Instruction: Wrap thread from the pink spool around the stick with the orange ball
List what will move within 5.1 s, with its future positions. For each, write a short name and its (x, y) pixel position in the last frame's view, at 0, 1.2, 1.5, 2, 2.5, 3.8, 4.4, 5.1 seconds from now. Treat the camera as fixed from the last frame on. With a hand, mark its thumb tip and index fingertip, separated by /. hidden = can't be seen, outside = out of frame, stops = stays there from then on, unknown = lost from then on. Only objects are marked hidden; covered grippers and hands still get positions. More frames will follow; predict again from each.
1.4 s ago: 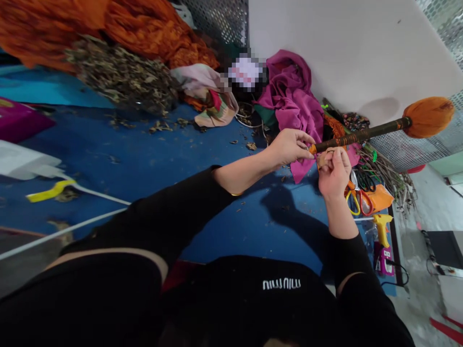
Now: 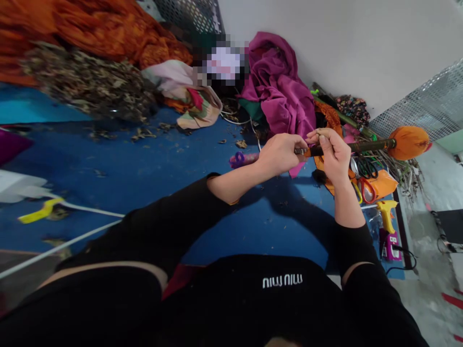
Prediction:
stick with orange ball and pink end: (333, 150) (317, 159) (312, 144) (302, 137) (325, 136) (336, 132) (329, 143) (320, 153)
thin dark thread: (313, 138) (314, 139) (348, 132) (398, 146) (371, 149) (316, 148) (316, 145) (312, 139)
left hand: (301, 158)/(307, 149) (300, 158)/(305, 160) (294, 147)/(302, 141) (282, 139)/(287, 132) (287, 142)/(291, 133) (308, 146)/(309, 137) (304, 151)/(308, 144) (299, 155)/(307, 148)
right hand: (322, 135)/(310, 140) (323, 132)/(315, 144) (366, 127)/(360, 139) (415, 141)/(408, 148) (374, 143)/(375, 150) (326, 137)/(322, 157) (332, 137)/(321, 144) (317, 131)/(321, 144)

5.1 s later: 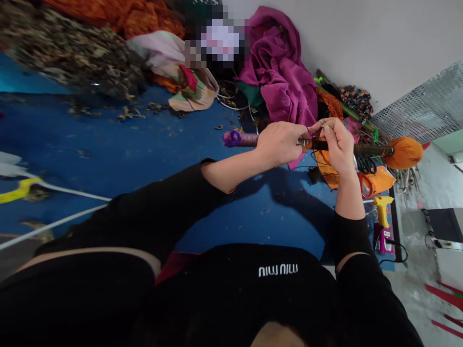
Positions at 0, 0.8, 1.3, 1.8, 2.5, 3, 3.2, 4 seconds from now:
stick with orange ball and pink end: (321, 146) (311, 138) (298, 123) (333, 128) (345, 101) (341, 121) (341, 126) (326, 139)
thin dark thread: (314, 130) (340, 124) (397, 144) (371, 146) (315, 130) (317, 140) (317, 142) (315, 128)
left hand: (299, 147)/(308, 140) (296, 138)/(307, 135) (285, 122)/(285, 118) (293, 132)/(295, 125) (305, 131)/(307, 125) (307, 144)/(311, 129) (308, 143)/(312, 135) (301, 147)/(307, 140)
right hand: (320, 122)/(323, 136) (356, 115)/(348, 132) (410, 140)/(407, 146) (378, 136)/(381, 138) (329, 133)/(317, 143) (329, 122)/(325, 143) (329, 126)/(320, 146) (327, 123)/(316, 134)

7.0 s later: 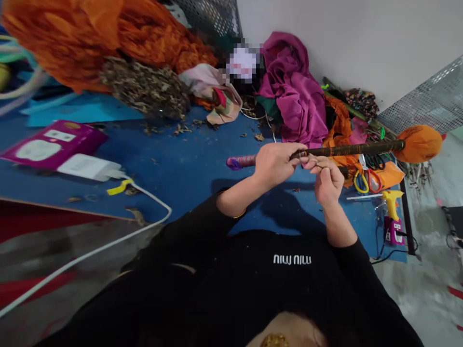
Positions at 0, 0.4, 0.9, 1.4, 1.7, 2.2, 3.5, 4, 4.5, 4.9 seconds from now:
stick with orange ball and pink end: (329, 151) (334, 157) (330, 151) (320, 160) (320, 163) (319, 165) (317, 154) (323, 128) (323, 136) (323, 139)
thin dark thread: (310, 162) (310, 171) (315, 157) (306, 146) (306, 144) (303, 146) hidden (292, 157) (305, 153) (300, 155)
left hand: (297, 158)/(307, 150) (298, 164)/(301, 156) (297, 162)/(300, 155) (296, 167)/(299, 160) (295, 168)/(297, 161) (294, 167)/(302, 161) (284, 159)/(287, 152) (291, 152)/(292, 142) (295, 156)/(296, 144) (295, 155)/(296, 149)
right hand: (325, 168)/(312, 176) (319, 169)/(308, 182) (320, 155)/(313, 165) (312, 142)/(305, 152) (311, 139)/(304, 148) (303, 142)/(302, 152) unknown

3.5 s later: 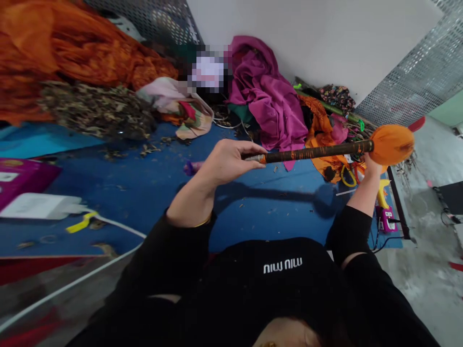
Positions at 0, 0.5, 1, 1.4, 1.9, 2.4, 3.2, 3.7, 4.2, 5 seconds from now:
stick with orange ball and pink end: (298, 154) (299, 127) (302, 135) (303, 138) (301, 152) (297, 159) (291, 161) (281, 147) (297, 152) (297, 123)
thin dark thread: hidden (273, 160) (283, 155) (278, 158) (280, 153) (276, 148) (277, 146) (376, 137) (346, 141) (270, 152)
left hand: (264, 164)/(267, 156) (271, 155)/(270, 145) (277, 159)/(277, 147) (276, 158)/(277, 152) (276, 166)/(279, 158) (275, 167)/(278, 161) (274, 166)/(278, 160) (257, 154)/(262, 146) (265, 165)/(267, 155) (270, 155)/(268, 146)

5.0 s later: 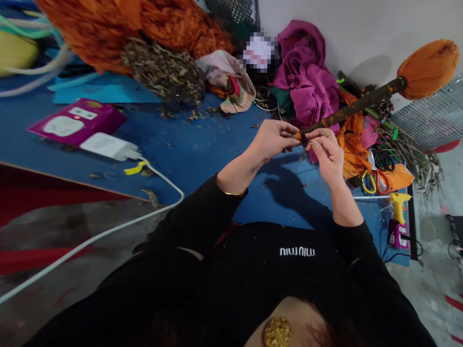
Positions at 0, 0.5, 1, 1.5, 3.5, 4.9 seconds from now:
stick with orange ball and pink end: (334, 120) (334, 135) (335, 140) (327, 154) (321, 141) (331, 122)
thin dark thread: (306, 143) (312, 151) (313, 151) (313, 141) hidden (309, 139)
left hand: (301, 145)/(300, 137) (304, 155)/(307, 145) (305, 156)/(307, 153) (301, 162)/(307, 156) (291, 148)/(298, 138) (301, 143)/(306, 135)
right hand: (312, 141)/(308, 150) (320, 135)/(316, 151) (318, 138)/(312, 153) (322, 130)/(314, 139) (390, 153)/(393, 153) (320, 138)/(312, 148)

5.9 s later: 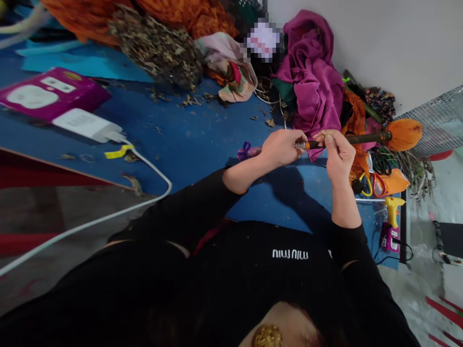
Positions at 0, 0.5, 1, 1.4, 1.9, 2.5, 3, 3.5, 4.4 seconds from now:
stick with orange ball and pink end: (329, 143) (324, 149) (321, 154) (311, 139) (304, 137) (325, 134) (334, 123) (336, 122) (335, 132)
thin dark thread: (317, 140) (312, 137) (312, 139) (351, 137) (402, 164) (312, 160) (295, 150) (296, 152) (313, 147)
left hand: (301, 151)/(306, 143) (299, 153)/(302, 146) (300, 152)/(308, 145) (293, 143)/(302, 137) (281, 135)/(289, 129) (295, 143)/(300, 134) (301, 141)/(304, 132) (302, 144)/(307, 134) (304, 149)/(308, 136)
right hand: (327, 134)/(316, 140) (321, 135)/(313, 145) (319, 133)/(314, 145) (357, 131)/(351, 143) (426, 158)/(419, 161) (390, 150)/(387, 150) (300, 145)/(302, 146) (300, 146)/(305, 132) (326, 132)/(317, 146)

